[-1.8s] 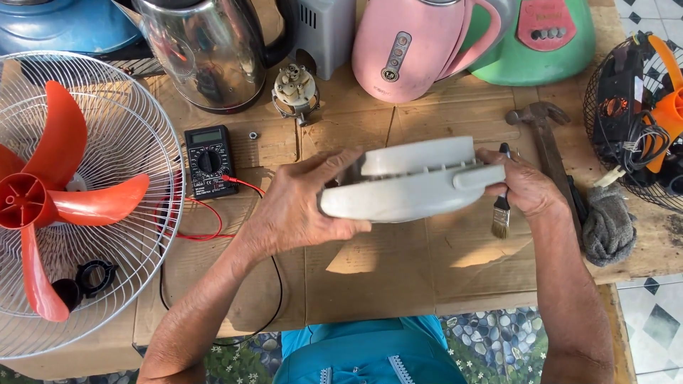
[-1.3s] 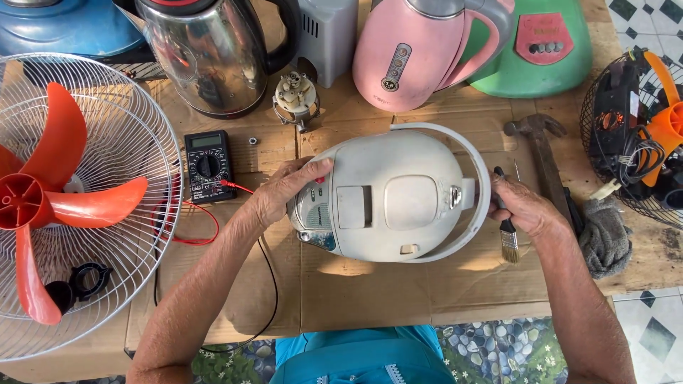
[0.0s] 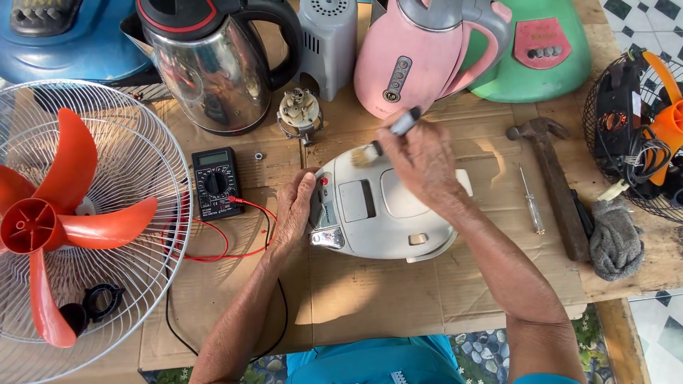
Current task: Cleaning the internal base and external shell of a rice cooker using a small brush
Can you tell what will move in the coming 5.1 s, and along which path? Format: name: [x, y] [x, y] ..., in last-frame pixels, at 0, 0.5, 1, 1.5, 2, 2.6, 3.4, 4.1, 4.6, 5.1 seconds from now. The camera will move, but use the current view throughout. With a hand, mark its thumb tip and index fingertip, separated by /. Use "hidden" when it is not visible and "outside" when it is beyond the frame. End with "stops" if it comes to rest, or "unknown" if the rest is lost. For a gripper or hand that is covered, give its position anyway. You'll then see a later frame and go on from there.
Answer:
small paintbrush: [388, 135] [415, 127] [350, 147] [434, 125] [420, 132] [454, 113] [360, 171] [366, 142] [391, 256] [410, 235]
left hand: [308, 173]/[324, 171] [312, 179]/[323, 169] [298, 179]/[318, 169] [299, 180]/[320, 170] [304, 184]/[323, 172] [306, 188]/[321, 173] [302, 184]/[319, 166] [304, 185]/[321, 166] [305, 182]/[322, 164] [310, 187]/[324, 169]
right hand: [379, 131]/[387, 131] [407, 122]/[413, 124] [347, 137]/[348, 143] [426, 117]/[425, 121] [413, 126]/[409, 127] [431, 105]/[426, 109] [356, 159]/[361, 160] [359, 146]/[360, 143] [377, 280]/[383, 259] [400, 236]/[402, 242]

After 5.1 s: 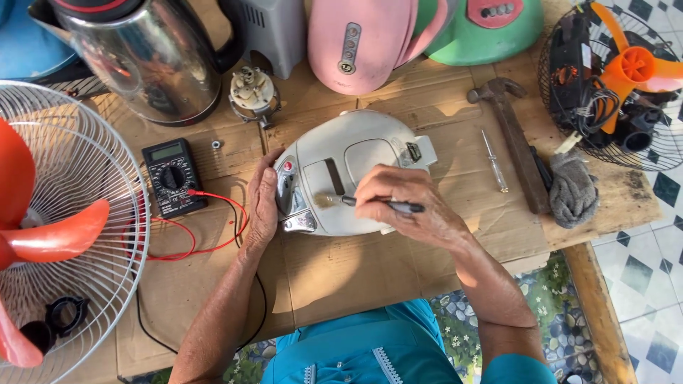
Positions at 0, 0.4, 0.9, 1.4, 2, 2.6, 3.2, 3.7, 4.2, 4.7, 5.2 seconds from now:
small paintbrush: [368, 203] [373, 196] [377, 187] [371, 185] [390, 155] [364, 192] [335, 149] [292, 172] [287, 182] [341, 174] [453, 179]
left hand: [268, 167]/[282, 148] [270, 167]/[284, 149] [271, 167]/[283, 148] [270, 166]/[284, 148] [271, 167]/[283, 149] [271, 166]/[281, 148] [265, 165]/[280, 147] [237, 165]/[268, 140] [219, 162]/[273, 136] [282, 173]/[279, 144] [283, 175]/[284, 147]
right hand: [358, 205]/[361, 211] [365, 202]/[364, 195] [374, 195]/[372, 185] [383, 195]/[372, 186] [381, 162]/[378, 155] [369, 182]/[365, 184] [336, 150]/[333, 147] [288, 155]/[288, 156] [278, 165]/[284, 172] [341, 170]/[343, 172] [465, 168]/[459, 166]

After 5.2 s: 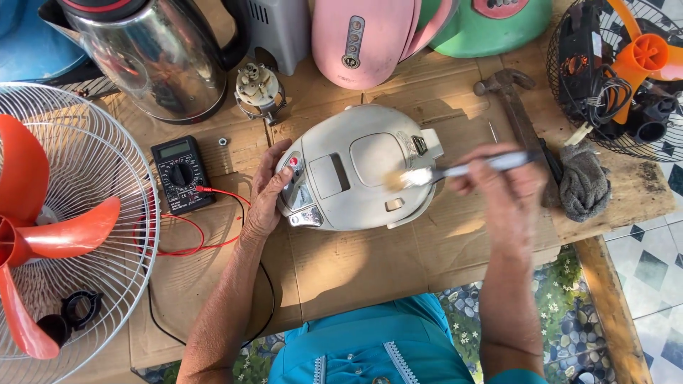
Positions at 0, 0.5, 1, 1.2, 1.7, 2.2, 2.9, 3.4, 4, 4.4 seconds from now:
small paintbrush: [459, 171] [461, 215] [449, 229] [489, 196] [503, 170] [502, 154] [514, 101] [495, 136] [458, 138] [433, 163]
right hand: [472, 159]/[466, 158] [486, 203]/[479, 202] [467, 221]/[462, 215] [499, 187]/[492, 185] [514, 164]/[509, 164] [529, 148]/[522, 146] [525, 93]/[517, 93] [509, 123]/[502, 129] [468, 123]/[465, 126] [445, 149]/[443, 149]

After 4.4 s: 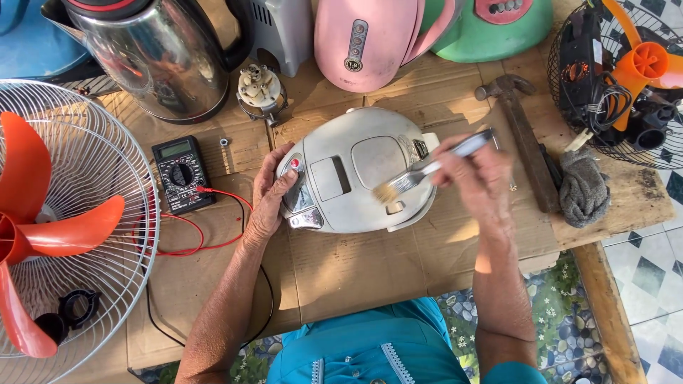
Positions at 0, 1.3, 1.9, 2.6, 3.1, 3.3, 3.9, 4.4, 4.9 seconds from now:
small paintbrush: [433, 166] [474, 115] [406, 112] [401, 114] [423, 106] [297, 147] [384, 67] [308, 88] [472, 101]
left hand: [297, 169]/[291, 145] [295, 171]/[291, 146] [300, 171]/[294, 145] [295, 167]/[293, 144] [273, 160]/[290, 143] [257, 160]/[280, 139] [251, 159]/[274, 136] [233, 158]/[263, 134] [280, 164]/[285, 141]
right hand: [445, 152]/[443, 153] [478, 101]/[475, 103] [424, 95]/[423, 95] [394, 101]/[395, 100] [421, 93]/[430, 89] [292, 143]/[289, 136] [377, 61]/[383, 67] [303, 76]/[311, 85] [476, 87]/[474, 99]

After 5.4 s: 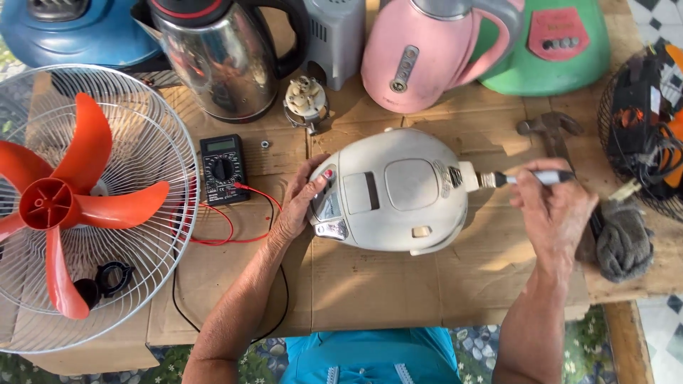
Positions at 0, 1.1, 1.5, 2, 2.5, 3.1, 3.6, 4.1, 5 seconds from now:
small paintbrush: [520, 178] [507, 213] [509, 227] [505, 242] [514, 237] [538, 257] [493, 275] [350, 193] [352, 167]
left hand: [321, 180]/[328, 157] [327, 178]/[328, 157] [328, 179]/[329, 158] [328, 179]/[329, 158] [329, 179]/[330, 159] [327, 177]/[327, 159] [320, 173]/[326, 155] [284, 166]/[320, 152] [263, 163]/[331, 162]
right hand: [531, 162]/[527, 163] [513, 200]/[516, 211] [513, 217]/[511, 230] [506, 231]/[508, 245] [514, 234]/[517, 241] [539, 250]/[539, 257] [497, 261]/[497, 272] [341, 201]/[347, 205] [331, 168]/[344, 171]

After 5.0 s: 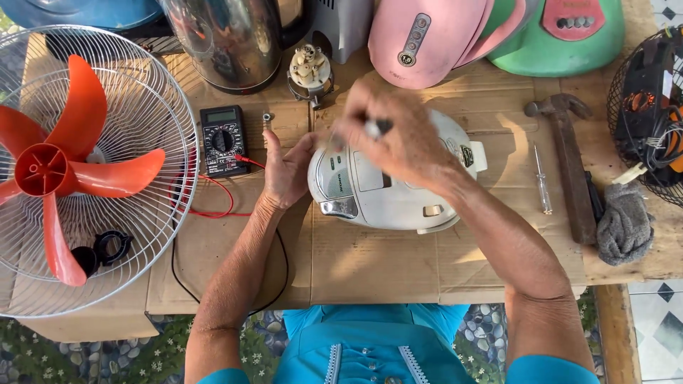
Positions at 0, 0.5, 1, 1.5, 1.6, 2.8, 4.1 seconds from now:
white rice cooker: [391, 171] [396, 171] [434, 196] [429, 197] [430, 194] [379, 157] [389, 157]
small paintbrush: [357, 133] [445, 98] [571, 123] [571, 187] [487, 194] [524, 183] [502, 247]
left hand: [265, 131]/[334, 134] [348, 163]/[340, 139] [378, 230]/[376, 164] [372, 232]/[368, 172] [373, 231]/[370, 172] [324, 162]/[316, 135] [327, 167]/[314, 135]
right hand: [336, 134]/[349, 137] [445, 82]/[447, 87] [574, 104]/[568, 115] [594, 165]/[579, 179] [513, 170]/[507, 186] [526, 180]/[521, 190] [484, 249]/[481, 257]

